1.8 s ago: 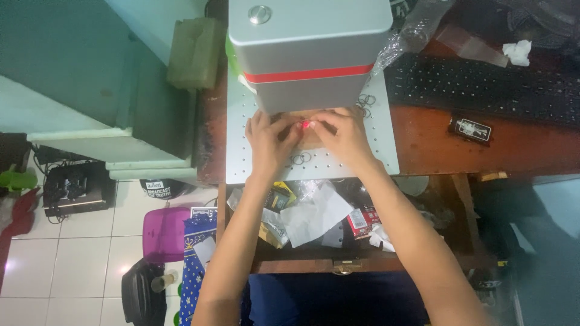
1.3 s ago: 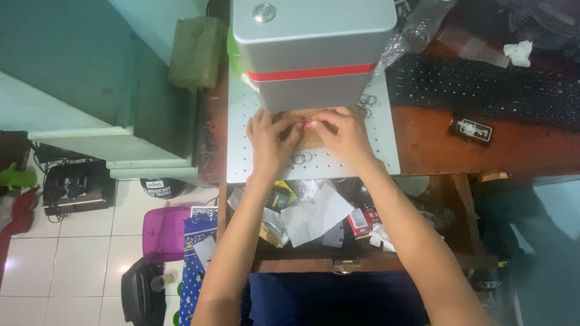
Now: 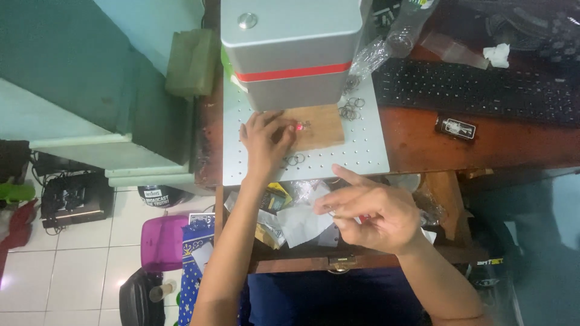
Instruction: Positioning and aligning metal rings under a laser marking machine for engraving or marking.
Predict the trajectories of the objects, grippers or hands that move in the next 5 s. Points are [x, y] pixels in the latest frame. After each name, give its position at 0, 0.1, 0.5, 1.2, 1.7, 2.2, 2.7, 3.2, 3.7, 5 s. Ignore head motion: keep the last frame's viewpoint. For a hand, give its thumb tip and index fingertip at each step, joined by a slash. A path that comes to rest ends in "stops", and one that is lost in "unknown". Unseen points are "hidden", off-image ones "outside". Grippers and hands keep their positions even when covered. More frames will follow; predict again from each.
silver metal ring: [332, 214] [333, 219] [329, 198] [355, 243] [341, 246] [338, 247] [359, 116] hidden hidden hidden
silver metal ring: [299, 158] [299, 158] [299, 158] [299, 158] [299, 158] [299, 158] [299, 158] [299, 158] [304, 158] [314, 151]
left hand: [294, 126]/[294, 124] [293, 126]/[295, 125] [294, 126]/[294, 124] [290, 126]/[295, 125] [291, 126]/[294, 126] [291, 127]/[294, 126] [294, 125]/[293, 124] [293, 126]/[292, 124] [293, 126]/[293, 123] [311, 150]/[311, 150]
right hand: [332, 218]/[333, 215] [333, 222]/[334, 222] [327, 199]/[331, 193] [352, 254]/[360, 237] [344, 251]/[354, 248] [334, 257]/[354, 245] [354, 116]/[355, 111] [304, 177]/[300, 160] [307, 164]/[307, 160] [327, 142]/[319, 139]

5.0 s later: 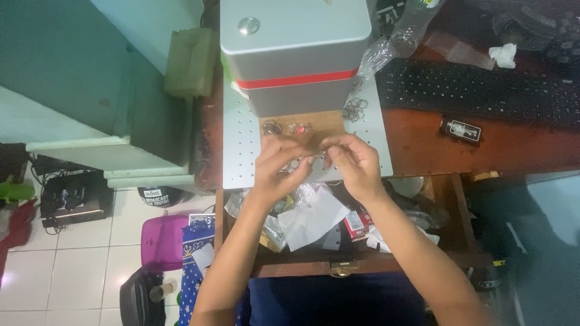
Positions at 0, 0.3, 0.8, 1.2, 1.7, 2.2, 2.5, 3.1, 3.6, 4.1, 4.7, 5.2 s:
silver metal ring: [316, 156] [314, 153] [308, 128] [302, 128] [301, 129] [301, 129] [301, 129] [301, 129] [301, 129] [351, 110] hidden hidden
silver metal ring: [295, 164] [295, 164] [295, 164] [295, 164] [295, 164] [295, 164] [295, 164] [295, 164] [295, 164] [295, 164] [295, 164] [308, 145]
left hand: [314, 155]/[313, 155] [311, 152]/[311, 153] [296, 133]/[295, 124] [297, 134]/[297, 128] [295, 135]/[294, 129] [295, 134]/[293, 130] [295, 134]/[293, 130] [296, 133]/[294, 131] [294, 136]/[291, 130] [296, 131]/[295, 128] [294, 132]/[295, 129] [293, 131]/[294, 122]
right hand: [329, 147]/[322, 144] [321, 151]/[320, 147] [320, 125]/[319, 121] [310, 128]/[312, 124] [307, 130]/[310, 126] [307, 129]/[309, 124] [306, 129]/[308, 123] [306, 129]/[310, 125] [308, 131]/[309, 127] [350, 105]/[354, 106] [307, 174]/[300, 167] [313, 142]/[308, 142]

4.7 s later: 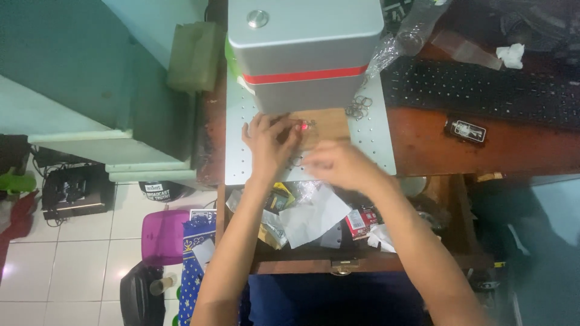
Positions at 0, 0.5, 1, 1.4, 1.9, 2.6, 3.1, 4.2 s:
silver metal ring: [300, 162] [311, 142] [309, 132] [305, 130] stops
left hand: [297, 129]/[297, 126] [296, 128]/[297, 119] [307, 138]/[309, 136] [302, 131]/[302, 128] [297, 130]/[296, 127] stops
right hand: [309, 171]/[302, 164] [316, 139]/[311, 139] [318, 131]/[311, 129] [311, 131]/[311, 125] [311, 124]/[309, 121] stops

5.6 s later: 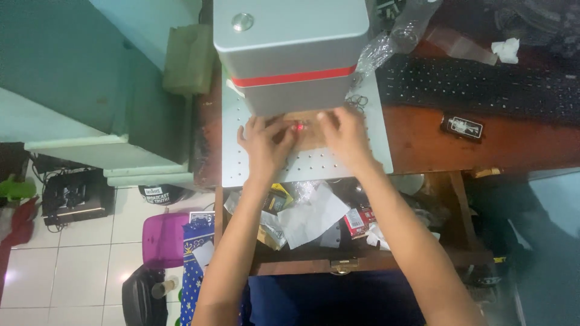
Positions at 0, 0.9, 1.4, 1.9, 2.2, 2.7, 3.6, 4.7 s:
silver metal ring: hidden hidden [326, 116] [333, 113] [327, 118] [306, 132] [302, 129] [301, 127]
right hand: [320, 116]/[321, 115] [290, 170]/[290, 166] [326, 122]/[328, 118] [332, 113]/[332, 114] [327, 116]/[322, 119] [314, 124]/[309, 124] [310, 129]/[310, 125] [307, 125]/[308, 121]

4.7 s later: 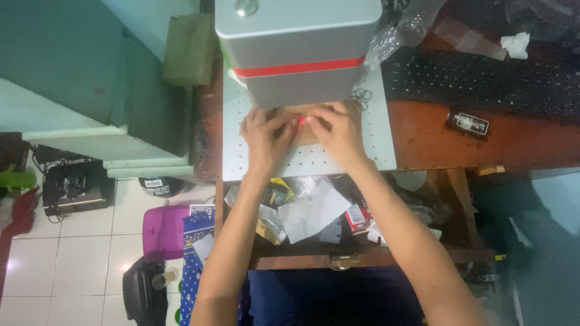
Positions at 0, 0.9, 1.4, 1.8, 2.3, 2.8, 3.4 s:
silver metal ring: [303, 120] [302, 120] [302, 120] [303, 120] [303, 121] [356, 98] hidden
right hand: [308, 118]/[309, 114] [307, 117]/[308, 114] [307, 116]/[309, 114] [308, 118]/[310, 115] [310, 118]/[310, 116] [350, 94]/[355, 92] [327, 118]/[326, 115]

